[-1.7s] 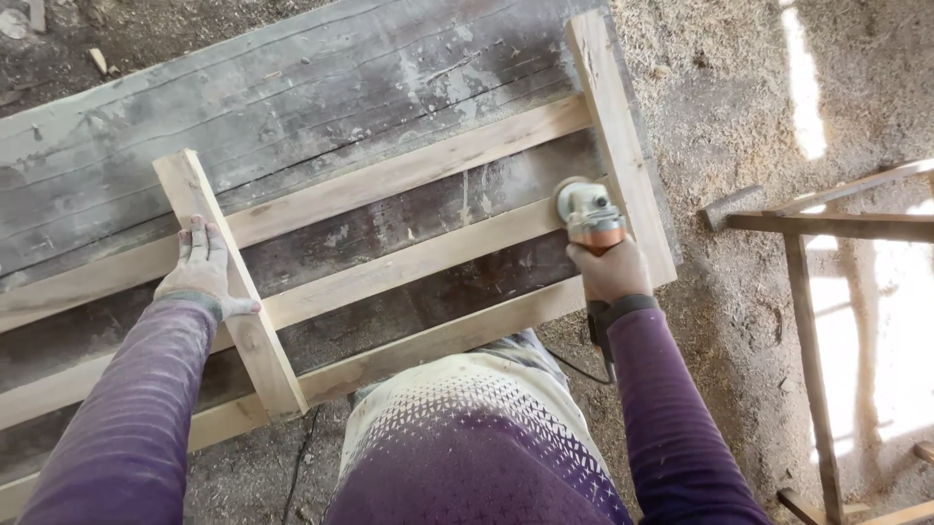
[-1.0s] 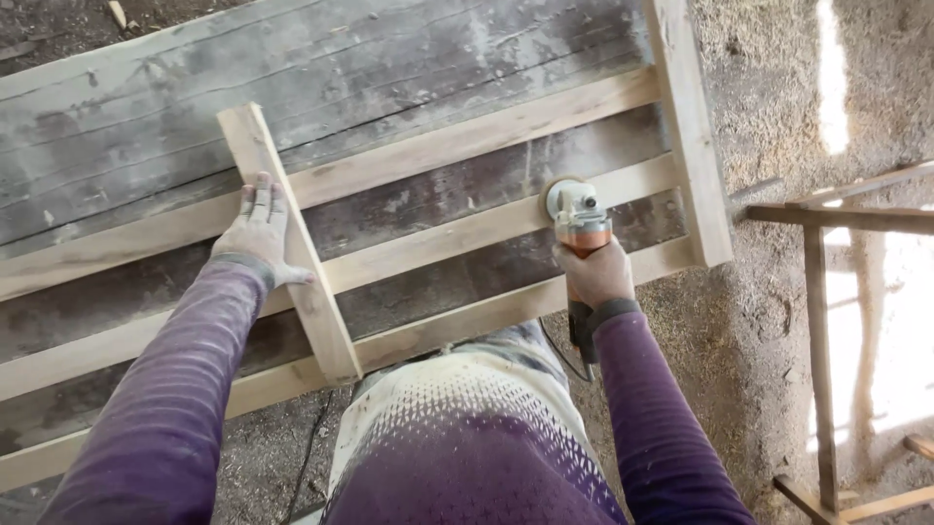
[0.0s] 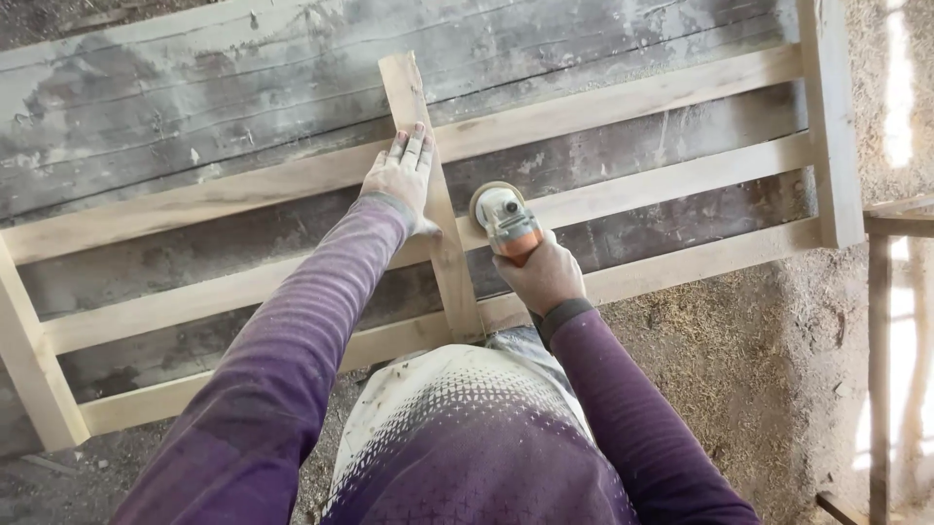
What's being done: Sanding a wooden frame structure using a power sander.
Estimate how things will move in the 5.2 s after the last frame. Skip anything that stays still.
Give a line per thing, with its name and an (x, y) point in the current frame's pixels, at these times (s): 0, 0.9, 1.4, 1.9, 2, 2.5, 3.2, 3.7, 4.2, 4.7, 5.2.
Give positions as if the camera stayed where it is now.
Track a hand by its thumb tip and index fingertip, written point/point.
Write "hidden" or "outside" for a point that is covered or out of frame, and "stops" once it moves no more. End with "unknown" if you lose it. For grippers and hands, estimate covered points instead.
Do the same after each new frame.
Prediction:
orange and grey corded disc sander: (515, 238) (559, 258) (646, 238) (569, 237) (543, 242) (564, 235) (717, 200) (534, 242) (751, 201) (732, 190) (505, 235)
right hand: (498, 260)/(529, 252) (547, 279)/(576, 267) (620, 252)/(644, 244) (550, 257)/(574, 247) (528, 259)/(552, 249) (554, 255)/(577, 246) (691, 212)/(703, 206) (527, 261)/(551, 251) (728, 217)/(734, 200) (708, 204)/(718, 193) (495, 254)/(519, 241)

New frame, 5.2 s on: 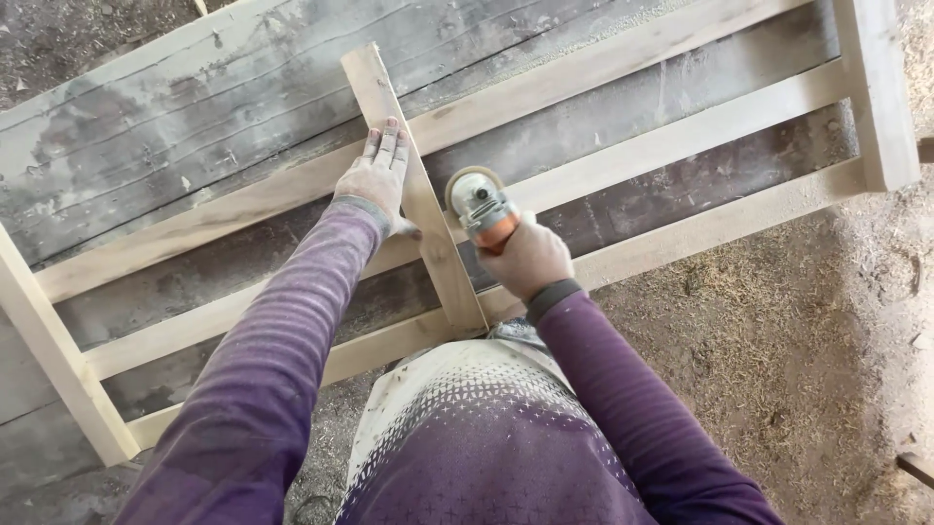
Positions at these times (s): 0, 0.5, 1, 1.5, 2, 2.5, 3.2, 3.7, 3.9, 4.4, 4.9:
orange and grey corded disc sander: (492, 225) (550, 249) (555, 307) (533, 348) (644, 322) (688, 306) (537, 346) (632, 319) (680, 306) (616, 290) (601, 316)
left hand: (416, 238)/(400, 130) (419, 240)/(401, 128) (419, 242)/(399, 128) (448, 291)/(418, 181) stops
right hand: (483, 246)/(508, 229) (538, 272)/(567, 257) (543, 331)/(569, 310) (533, 373)/(560, 355) (633, 346)/(664, 332) (664, 319)/(684, 309) (535, 368)/(562, 347) (627, 339)/(655, 326) (668, 327)/(700, 316) (601, 314)/(626, 304) (598, 337)/(622, 321)

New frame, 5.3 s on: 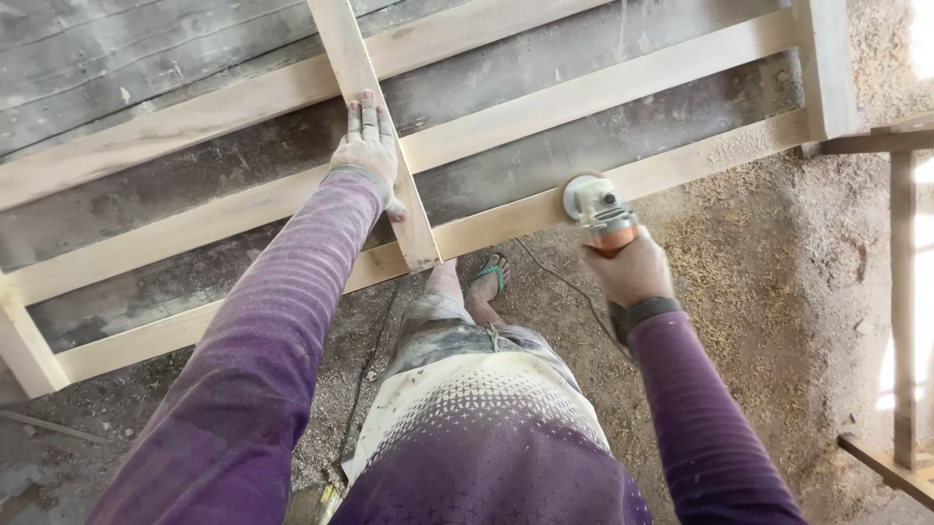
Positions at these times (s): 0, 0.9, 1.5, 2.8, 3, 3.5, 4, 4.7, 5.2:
orange and grey corded disc sander: (610, 227) (545, 253) (577, 236) (808, 144) (827, 156) (777, 183) (688, 214) (812, 157) (662, 190)
left hand: (400, 225)/(378, 103) (402, 226)/(378, 101) (402, 224)/(378, 102) (434, 269)/(403, 146) (437, 271)/(405, 151) stops
right hand: (585, 250)/(610, 241) (544, 277)/(568, 260) (552, 255)/(580, 248) (779, 163)/(787, 162) (799, 176)/(805, 170) (754, 204)/(755, 196) (689, 229)/(702, 217) (780, 178)/(786, 172) (656, 214)/(666, 202)

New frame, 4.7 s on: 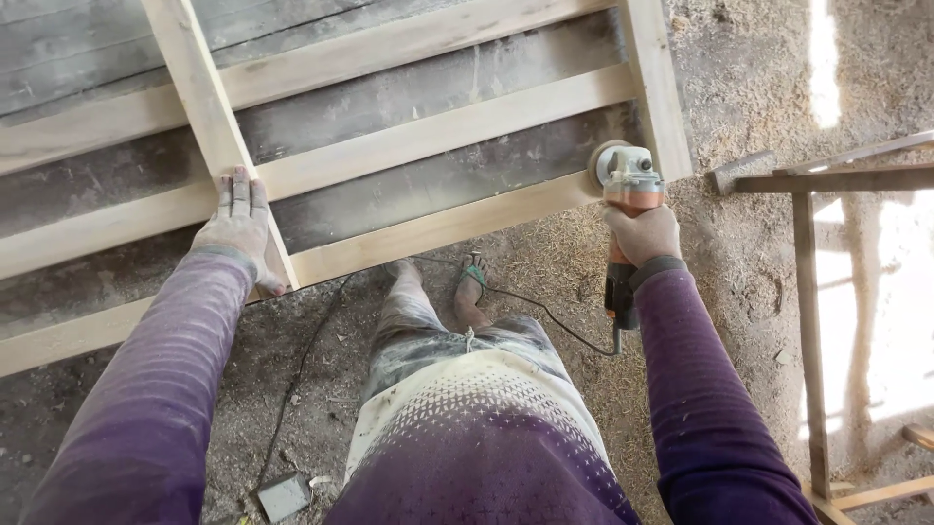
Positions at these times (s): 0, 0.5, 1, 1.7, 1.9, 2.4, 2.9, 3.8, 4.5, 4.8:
orange and grey corded disc sander: (633, 197) (496, 222) (520, 239) (627, 208) (613, 200) (525, 244) (718, 189) (727, 94) outside outside
left hand: (281, 297)/(254, 179) (282, 299)/(252, 181) (282, 299)/(252, 178) (282, 298)/(252, 178) (282, 297)/(252, 177) (279, 298)/(251, 180) (374, 242)/(292, 180) (574, 180)/(496, 193) (592, 190)/(500, 199) (589, 190)/(494, 200)
right hand: (607, 215)/(616, 210) (489, 245)/(503, 234) (512, 262)/(530, 250) (605, 228)/(618, 224) (591, 220)/(604, 214) (511, 274)/(524, 249) (689, 217)/(710, 193) (737, 114)/(710, 86) outside outside

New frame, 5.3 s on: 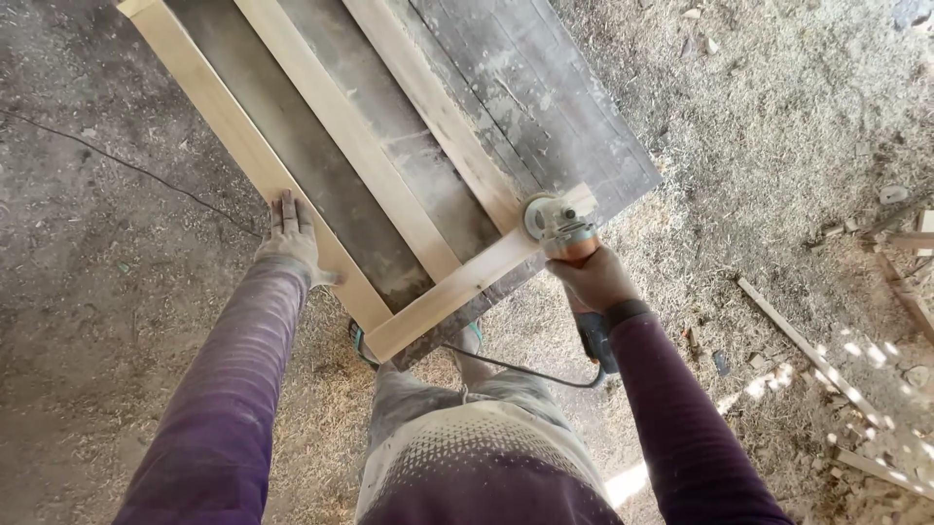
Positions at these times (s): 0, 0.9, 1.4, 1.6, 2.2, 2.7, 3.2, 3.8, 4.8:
orange and grey corded disc sander: (571, 244) (561, 260) (619, 225) (597, 232) (577, 245) (624, 217) (584, 228) (510, 282) (549, 271)
right hand: (550, 265)/(561, 248) (545, 285)/(559, 268) (596, 250)/(614, 242) (578, 255)/(591, 247) (561, 265)/(573, 252) (600, 242)/(613, 232) (565, 255)/(570, 244) (505, 311)/(512, 289) (531, 293)/(543, 283)

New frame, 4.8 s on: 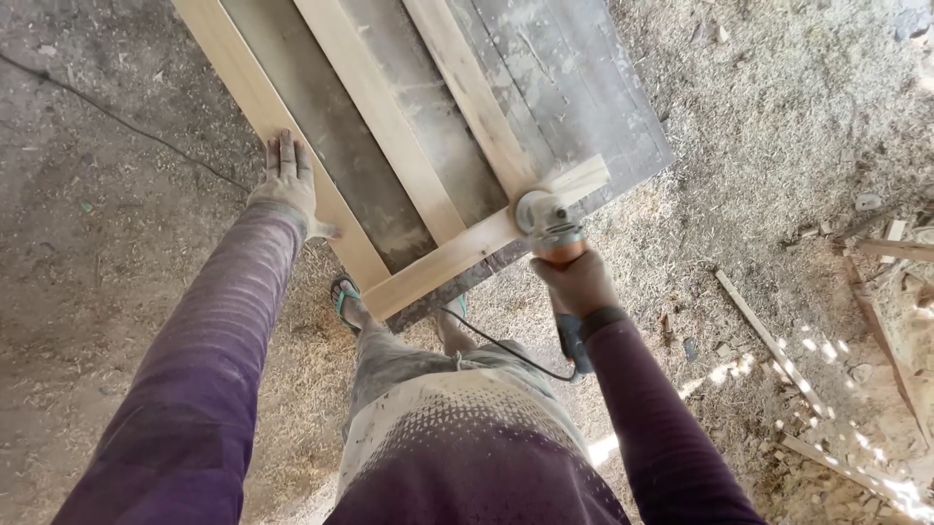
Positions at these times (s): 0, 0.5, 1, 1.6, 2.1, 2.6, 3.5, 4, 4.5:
orange and grey corded disc sander: (556, 242) (483, 281) (417, 328) (485, 288) (437, 301) (572, 225) (486, 277) (523, 279) (579, 245)
right hand: (537, 263)/(548, 255) (469, 305)/(491, 284) (416, 354)/(436, 325) (470, 317)/(487, 292) (439, 324)/(453, 297) (553, 253)/(565, 237) (477, 298)/(493, 280) (516, 301)/(532, 285) (561, 273)/(575, 255)

